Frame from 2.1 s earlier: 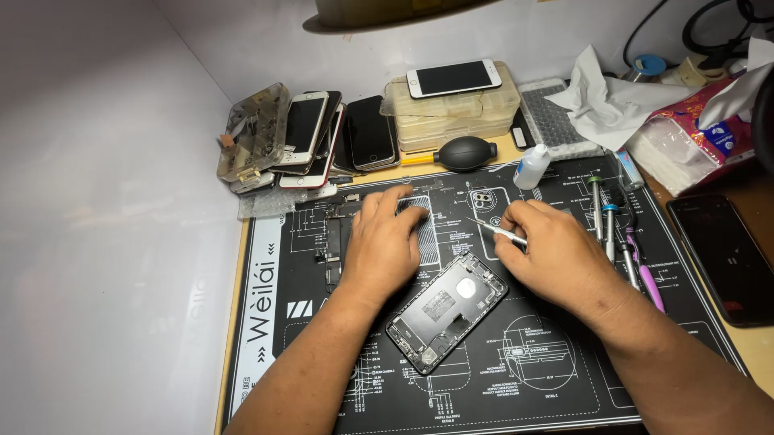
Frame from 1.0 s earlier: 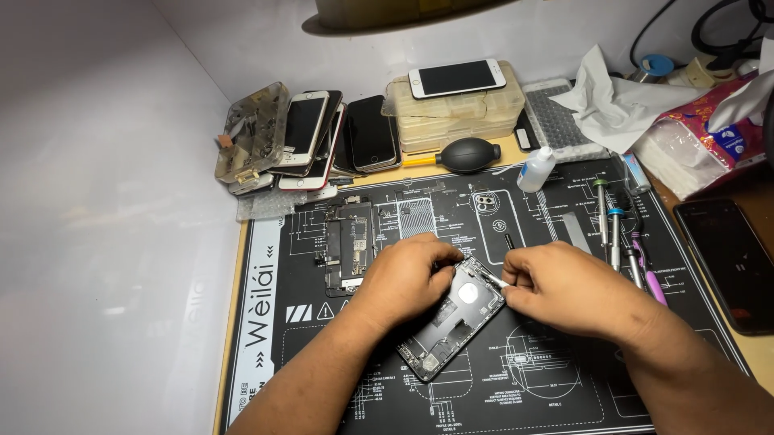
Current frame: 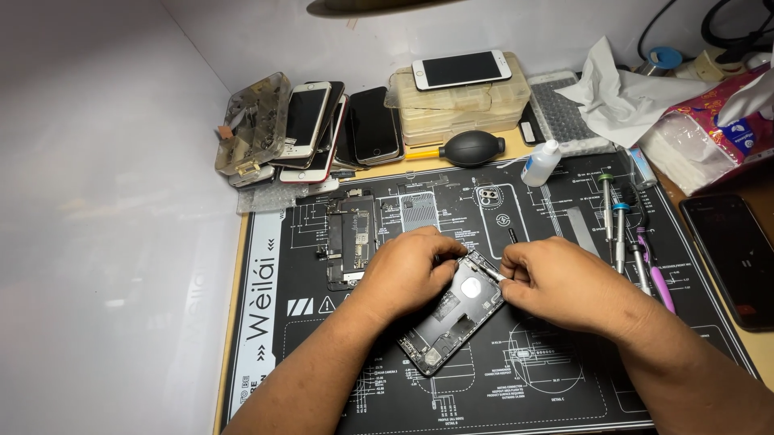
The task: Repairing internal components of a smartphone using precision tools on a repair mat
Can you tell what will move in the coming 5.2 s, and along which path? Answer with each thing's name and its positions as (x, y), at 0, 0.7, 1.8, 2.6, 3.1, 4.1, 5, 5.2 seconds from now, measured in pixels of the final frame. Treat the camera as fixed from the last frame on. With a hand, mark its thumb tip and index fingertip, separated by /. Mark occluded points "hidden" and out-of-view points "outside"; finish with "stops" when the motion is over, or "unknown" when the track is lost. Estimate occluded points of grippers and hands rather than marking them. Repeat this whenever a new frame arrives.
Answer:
silver screwdriver with red cap: (492, 274) (494, 273) (495, 265) (483, 261) stops
right hand: (509, 284)/(516, 291) (506, 285)/(521, 285) (490, 272)/(499, 261) (494, 263)/(505, 272) (494, 263)/(505, 273) (489, 267)/(503, 270) (489, 267)/(503, 268) (490, 271)/(502, 262)

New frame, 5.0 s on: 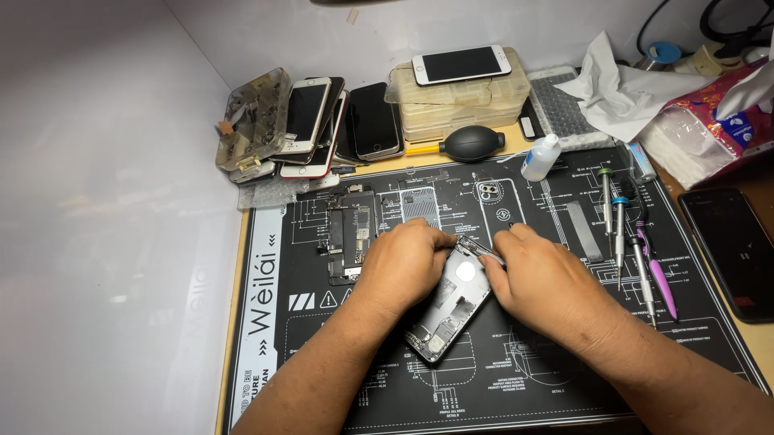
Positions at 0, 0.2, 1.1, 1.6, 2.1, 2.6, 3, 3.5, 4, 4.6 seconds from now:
open silver phone housing: (451, 300) (451, 300) (450, 305) (449, 306) (449, 306) (449, 306) (449, 306) (454, 294) (444, 284) (447, 292)
silver screwdriver with red cap: (487, 254) (488, 255) (495, 229) (480, 227) (486, 229) (546, 207) (554, 245) (543, 216) stops
black tweezers: (512, 226) (512, 226) (512, 226) (512, 226) (512, 226) (512, 226) (512, 226) (512, 236) (520, 193) (496, 230)
left hand: (443, 250)/(453, 243) (443, 250)/(452, 243) (447, 256)/(455, 247) (424, 220)/(444, 207) (423, 221)/(446, 216) (421, 212)/(417, 208) (458, 324)/(419, 267) (457, 341)/(442, 239) (428, 325)/(434, 228) (425, 331)/(444, 234)
right hand: (488, 260)/(503, 262) (490, 264)/(501, 256) (493, 239)/(499, 231) (481, 233)/(485, 223) (485, 237)/(488, 225) (543, 214)/(542, 210) (539, 236)/(554, 224) (527, 286)/(526, 264) (533, 237)/(520, 183) (484, 241)/(471, 238)

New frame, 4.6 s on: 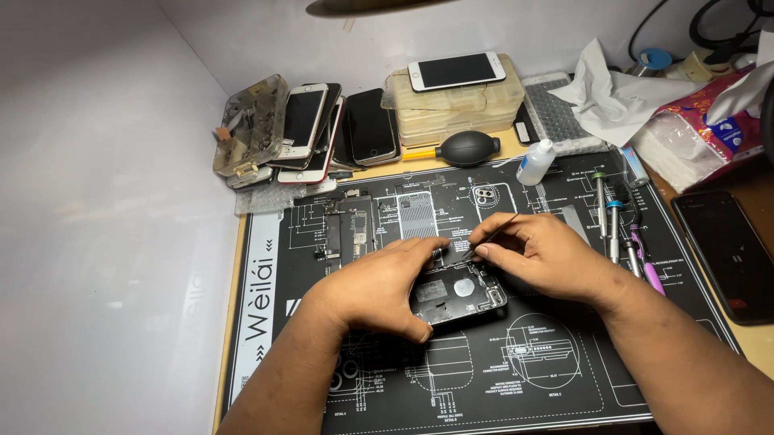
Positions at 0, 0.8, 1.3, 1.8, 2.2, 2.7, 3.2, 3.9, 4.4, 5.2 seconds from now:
black tweezers: (493, 234) (493, 235) (494, 231) (488, 229) (483, 222) (483, 217) (486, 215) (497, 208) (508, 208) (523, 184)
small black flex cable: hidden hidden hidden hidden hidden hidden (478, 274) (475, 268) (476, 268) (469, 244)
left hand: (423, 336)/(442, 239) (424, 337)/(441, 238) (424, 338)/(440, 238) (425, 337)/(442, 238) (423, 339)/(442, 237) (424, 341)/(443, 236) (424, 341)/(444, 234) (423, 340)/(442, 233) (426, 341)/(443, 237) (353, 178)/(355, 187)
right hand: (481, 246)/(469, 243) (480, 247)/(471, 249) (479, 246)/(473, 251) (476, 244)/(470, 246) (472, 243)/(467, 239) (475, 236)/(467, 237) (478, 233)/(469, 232) (483, 228)/(470, 224) (486, 231)/(475, 228) (494, 204)/(489, 194)

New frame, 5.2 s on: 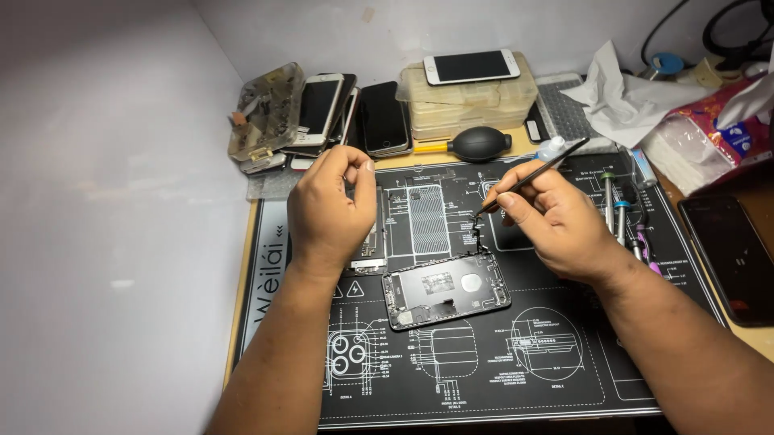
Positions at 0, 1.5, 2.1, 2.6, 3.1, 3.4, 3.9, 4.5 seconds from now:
black tweezers: (532, 176) (424, 160) (434, 165) (509, 182) (525, 198) stops
small black flex cable: (478, 234) (403, 214) (402, 202) stops
left hand: (364, 165)/(366, 174) (367, 189)/(365, 192) (395, 210)/(394, 209) (390, 211)/(388, 208) (382, 209)/(376, 208) (387, 208)/(384, 210) (395, 207)/(396, 206) (410, 213)/(409, 209)
right hand: (503, 195)/(498, 185) (411, 183)/(408, 176) (422, 182)/(415, 174) (495, 199)/(484, 193) (505, 210)/(494, 201) stops

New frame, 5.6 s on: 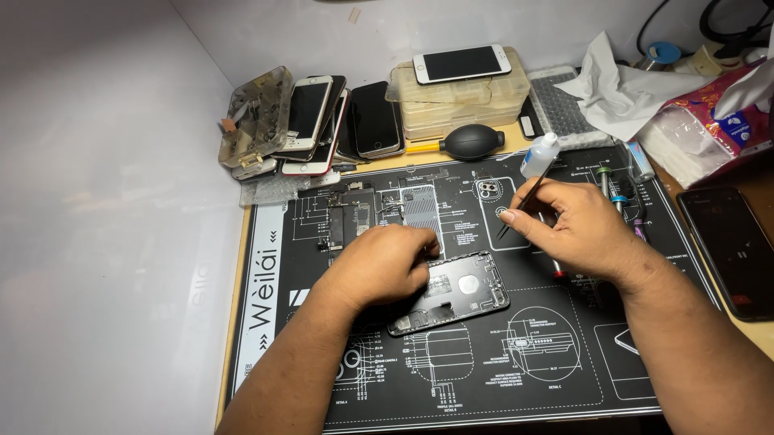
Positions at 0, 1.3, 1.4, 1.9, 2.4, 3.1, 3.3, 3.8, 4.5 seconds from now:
black tweezers: (521, 207) (546, 229) (550, 224) (522, 293) (524, 296) (519, 292) (515, 293) (494, 270) (493, 270)
left hand: (419, 267)/(431, 256) (412, 269)/(428, 255) (411, 270)/(430, 258) (448, 336)/(440, 271) stops
right hand: (508, 217)/(513, 213) (521, 233)/(507, 220) (519, 228)/(502, 219) (520, 314)/(511, 273) (523, 309)/(503, 276) (523, 311)/(502, 278) (523, 312)/(500, 279) (529, 310)/(494, 276) (526, 304)/(497, 281)

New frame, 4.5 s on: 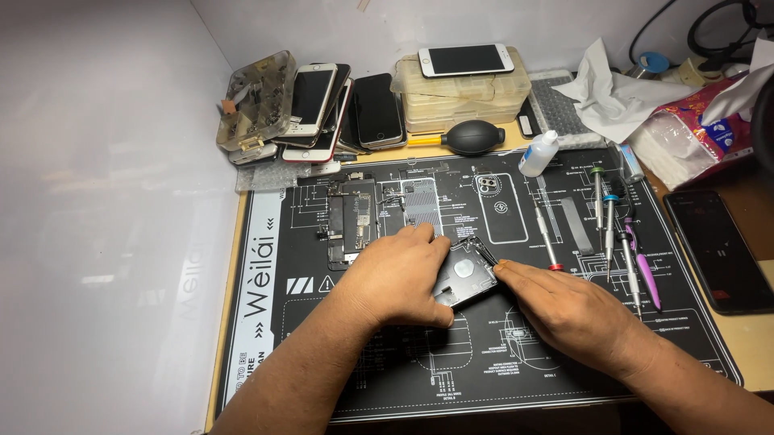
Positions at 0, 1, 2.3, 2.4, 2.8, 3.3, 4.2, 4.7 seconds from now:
black tweezers: (493, 261) (496, 258) (543, 273) (543, 273) (554, 271) (545, 277) (539, 269) (518, 208)
left hand: (449, 321)/(438, 263) (447, 321)/(437, 264) (463, 253)/(469, 254) (462, 254)/(465, 253) (451, 213)/(456, 231) (487, 234)/(486, 239) (412, 179)/(417, 165) (295, 135)/(292, 129)
right hand: (525, 295)/(497, 272) (518, 292)/(499, 263) (543, 282)/(530, 258) (541, 282)/(529, 257) (549, 273)/(532, 253) (537, 283)/(524, 260) (538, 284)/(526, 258) (506, 207)/(494, 203)

